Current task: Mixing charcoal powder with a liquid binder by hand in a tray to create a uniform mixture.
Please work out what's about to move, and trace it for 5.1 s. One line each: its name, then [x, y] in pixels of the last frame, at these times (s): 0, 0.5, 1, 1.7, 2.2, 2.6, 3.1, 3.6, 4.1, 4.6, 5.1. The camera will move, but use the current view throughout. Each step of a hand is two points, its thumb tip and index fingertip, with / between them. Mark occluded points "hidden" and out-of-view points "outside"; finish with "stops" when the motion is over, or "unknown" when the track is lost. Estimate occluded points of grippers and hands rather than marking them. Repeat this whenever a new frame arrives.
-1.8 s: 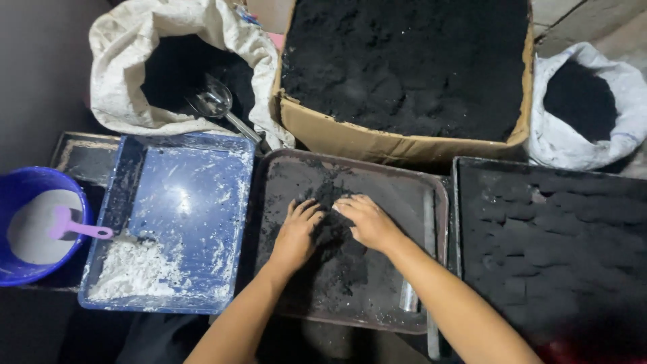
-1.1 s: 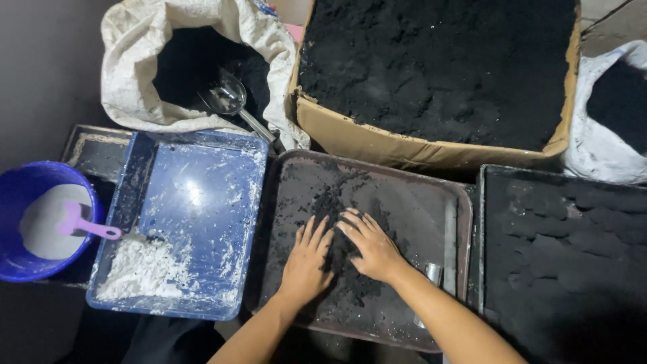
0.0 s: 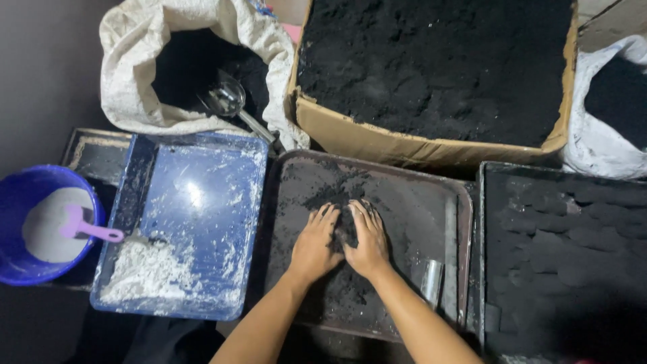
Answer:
clump of black charcoal mixture: [343, 229] [346, 229] [339, 218] [344, 236] [352, 225] [351, 226] [353, 219] [345, 236] [345, 240] [347, 238] [347, 234]
left hand: [341, 255]/[337, 211] [343, 235]/[345, 215] [344, 223]/[333, 197] [354, 273]/[330, 217] [348, 241]/[338, 206] [345, 200]/[341, 182] [349, 194]/[347, 177] [337, 237]/[333, 208] [333, 248]/[342, 222] [347, 280]/[336, 225] [331, 255]/[344, 228]
right hand: [340, 235]/[349, 206] [355, 241]/[354, 223] [347, 212]/[336, 189] [354, 263]/[366, 222] [368, 234]/[386, 215] [371, 215]/[376, 196] [370, 193]/[363, 163] [349, 216]/[342, 201] [359, 240]/[349, 219] [357, 244]/[367, 213] [359, 251]/[352, 224]

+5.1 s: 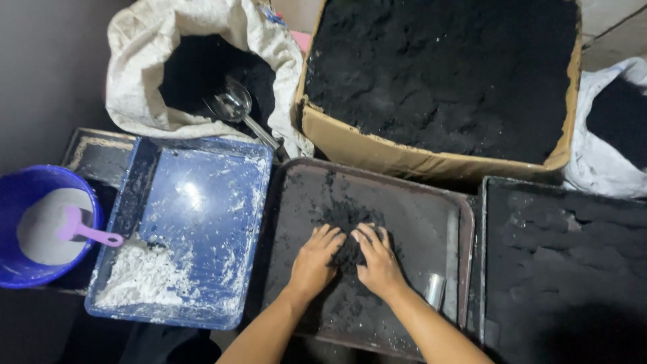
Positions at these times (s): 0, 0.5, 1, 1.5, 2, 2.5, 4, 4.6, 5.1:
clump of black charcoal mixture: [348, 243] [346, 243] [340, 248] [345, 246] [342, 250] [348, 234] [334, 242] stops
left hand: [332, 263]/[345, 236] [321, 250]/[341, 221] [351, 287]/[332, 224] [337, 256]/[341, 232] [326, 286]/[327, 234] [343, 266]/[337, 222] [346, 293]/[324, 227] [315, 278]/[312, 234] [331, 269]/[327, 237]
right hand: [360, 260]/[353, 232] [367, 240]/[355, 227] [342, 238]/[342, 204] [361, 257]/[348, 228] [366, 264]/[355, 225] [346, 243]/[355, 214] [346, 247]/[337, 220] [324, 284]/[358, 228] [339, 256]/[337, 231]

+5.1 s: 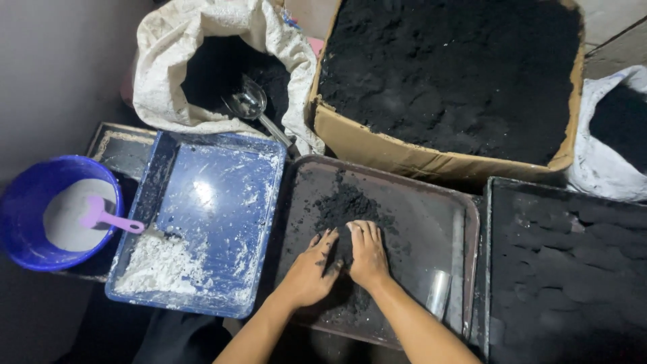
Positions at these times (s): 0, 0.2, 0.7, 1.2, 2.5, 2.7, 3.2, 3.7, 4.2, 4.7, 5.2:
clump of black charcoal mixture: [343, 233] [343, 231] [336, 233] [349, 234] [339, 234] [341, 237] [343, 239] [342, 238] [345, 238] [353, 242] [354, 238]
left hand: [343, 259]/[339, 229] [341, 251]/[341, 229] [349, 274]/[319, 210] [354, 274]/[350, 221] [327, 264]/[328, 223] [325, 258]/[326, 217] [327, 263]/[329, 227] [325, 262]/[327, 227] [328, 261]/[331, 229] [350, 275]/[346, 221] [351, 250]/[346, 220]
right hand: [349, 250]/[348, 226] [348, 240]/[344, 223] [341, 230]/[340, 194] [363, 247]/[361, 218] [343, 230]/[350, 227] [355, 240]/[362, 237] [361, 253]/[356, 238] [367, 259]/[353, 232] [358, 236]/[359, 234] [366, 253]/[354, 223] [362, 239]/[361, 233]

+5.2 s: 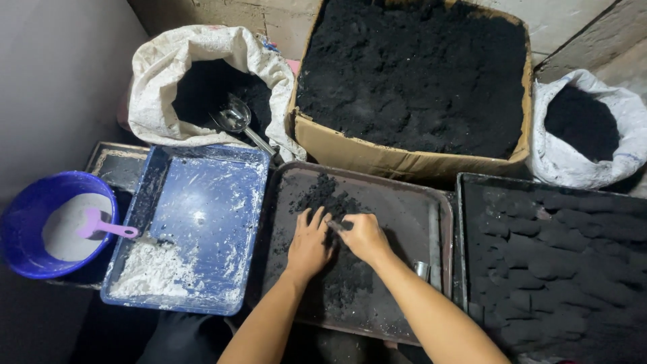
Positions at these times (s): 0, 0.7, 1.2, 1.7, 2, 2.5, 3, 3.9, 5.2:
purple plastic spoon: [102, 226] [102, 226] [102, 226] [102, 226] [102, 226] [102, 226] [102, 226] [102, 226] [77, 228]
clump of black charcoal mixture: [335, 233] [340, 220] [335, 227] [338, 226] [335, 227] [337, 228] [335, 229] [328, 224] [320, 231]
left hand: [333, 245]/[327, 218] [330, 225]/[327, 216] [319, 233]/[324, 223] [327, 231]/[338, 217] [319, 232]/[331, 216] [341, 268]/[319, 214] [329, 297]/[324, 229] [340, 274]/[314, 219] unknown
right hand: [341, 232]/[341, 227] [355, 217]/[352, 224] [351, 235]/[345, 221] [353, 228]/[342, 210] [348, 228]/[338, 212] [356, 241]/[362, 218] [334, 262]/[355, 222] [347, 240]/[345, 211] [85, 222]/[117, 208]

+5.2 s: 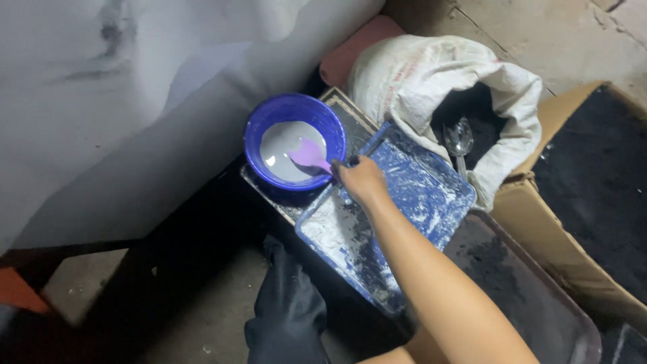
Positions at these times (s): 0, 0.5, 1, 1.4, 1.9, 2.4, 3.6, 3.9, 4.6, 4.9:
blue plastic bowl: [295, 142] [299, 143] [344, 144] [492, 210] outside outside outside outside outside outside
purple plastic spoon: [318, 161] [320, 159] [361, 162] [507, 239] outside outside outside outside outside outside
right hand: [335, 162]/[350, 163] [338, 167]/[347, 159] [384, 168]/[382, 172] [534, 247]/[527, 243] outside outside outside outside outside outside

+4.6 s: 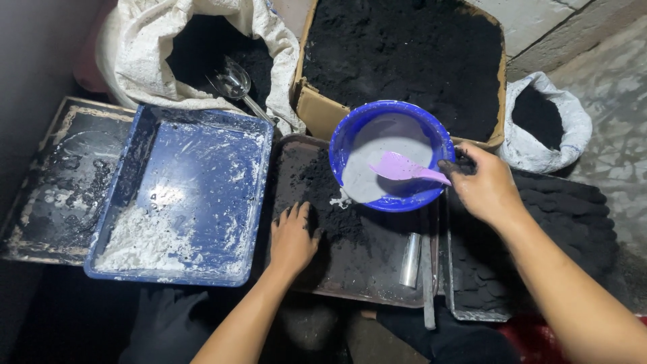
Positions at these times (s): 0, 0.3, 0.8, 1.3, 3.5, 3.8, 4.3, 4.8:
blue plastic bowl: [392, 156] [390, 158] [399, 151] [407, 144] [53, 164] stops
purple plastic spoon: [409, 171] [408, 172] [424, 171] [431, 166] [96, 170] [102, 167] stops
left hand: [318, 232]/[306, 204] [319, 233]/[306, 204] [312, 234]/[298, 202] [307, 239]/[292, 206] [334, 285]/[330, 270] [309, 245]/[300, 229] [344, 220]/[302, 183] [361, 231]/[344, 182]
right hand: [444, 167]/[443, 152] [443, 170]/[442, 157] [449, 172]/[447, 168] [455, 179]/[452, 174] [107, 140]/[121, 132] [187, 148]/[187, 139] [397, 215]/[405, 187] [359, 208]/[361, 189]

